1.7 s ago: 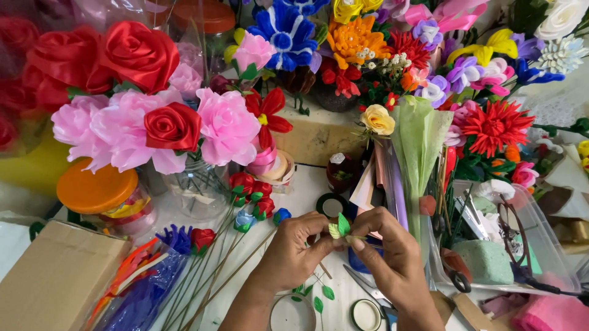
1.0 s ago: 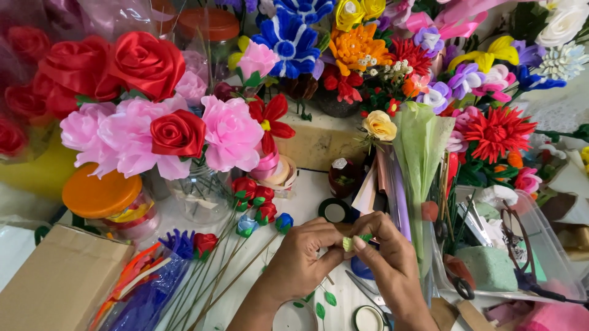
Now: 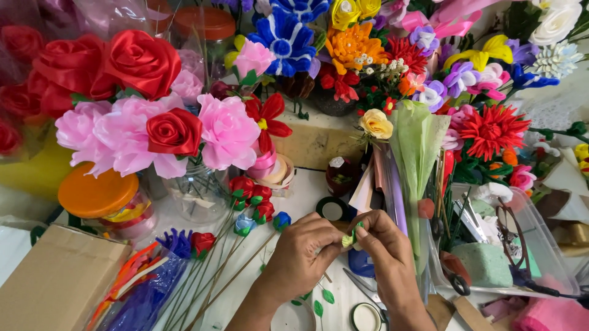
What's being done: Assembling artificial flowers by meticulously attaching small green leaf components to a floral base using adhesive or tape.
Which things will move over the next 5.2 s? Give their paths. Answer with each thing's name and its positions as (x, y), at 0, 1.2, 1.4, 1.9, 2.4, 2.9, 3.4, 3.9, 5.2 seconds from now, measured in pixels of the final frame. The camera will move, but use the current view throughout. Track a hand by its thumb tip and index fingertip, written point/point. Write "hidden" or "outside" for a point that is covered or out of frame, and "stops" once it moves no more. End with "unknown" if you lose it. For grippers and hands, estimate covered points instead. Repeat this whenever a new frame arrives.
three-leaf green and pale yellow sprig: (352, 237) (332, 217) (330, 215) (349, 237) (351, 239) (333, 217) (331, 219) (339, 225) (319, 262)
left hand: (348, 242)/(346, 245) (334, 229)/(338, 220) (333, 228)/(337, 219) (341, 241)/(347, 239) (342, 241)/(350, 238) (335, 230)/(337, 222) (339, 233)/(344, 228) (343, 241)/(344, 232) outside/(284, 312)
right hand: (359, 227)/(359, 238) (344, 233)/(335, 229) (336, 235)/(328, 231) (357, 231)/(356, 237) (359, 232)/(358, 239) (352, 229)/(338, 227) (336, 241)/(326, 235) (344, 249)/(333, 223) (328, 273)/(324, 279)

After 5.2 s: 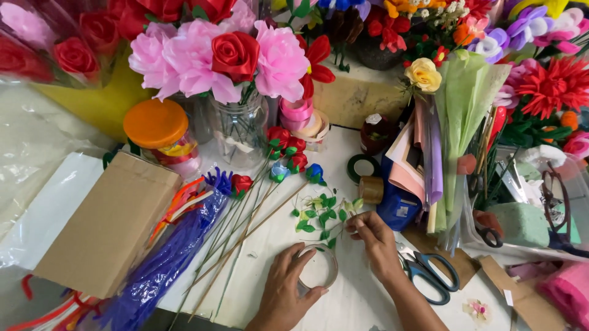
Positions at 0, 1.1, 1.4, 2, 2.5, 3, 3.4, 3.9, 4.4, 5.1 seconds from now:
three-leaf green and pale yellow sprig: (351, 209) (343, 259) stops
short brown stem piece: hidden hidden hidden hidden (379, 232) (383, 238) (373, 235) (368, 242) (363, 258) (370, 236)
thin wire stem offcut: hidden hidden hidden hidden hidden hidden (346, 203) (364, 224) (355, 250) hidden
left hand: (325, 285)/(315, 249) (320, 276)/(313, 253) (322, 274)/(314, 251) (308, 266)/(305, 245) (341, 193)/(339, 193) (339, 185)/(335, 186) (343, 191)/(335, 192) (365, 216)/(358, 216) (360, 243)/(357, 241) (320, 193)/(315, 194)
right hand: (358, 220)/(353, 225) (343, 223)/(348, 210) (339, 229)/(345, 208) (349, 209)/(343, 203) (396, 235)/(379, 225) (400, 238)/(382, 230) (391, 233)/(374, 226) (384, 239)/(369, 228) (366, 247)/(353, 236) (376, 233)/(362, 225)

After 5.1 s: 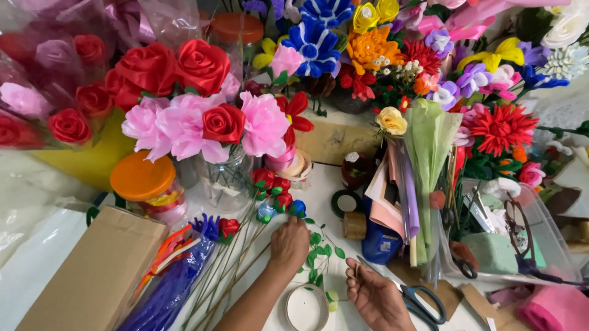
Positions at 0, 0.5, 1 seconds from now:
left hand: (306, 230)/(301, 231) (322, 245)/(320, 243) (367, 269)/(363, 259)
right hand: (362, 268)/(348, 261) (362, 264)/(347, 258) (422, 295)/(413, 291)

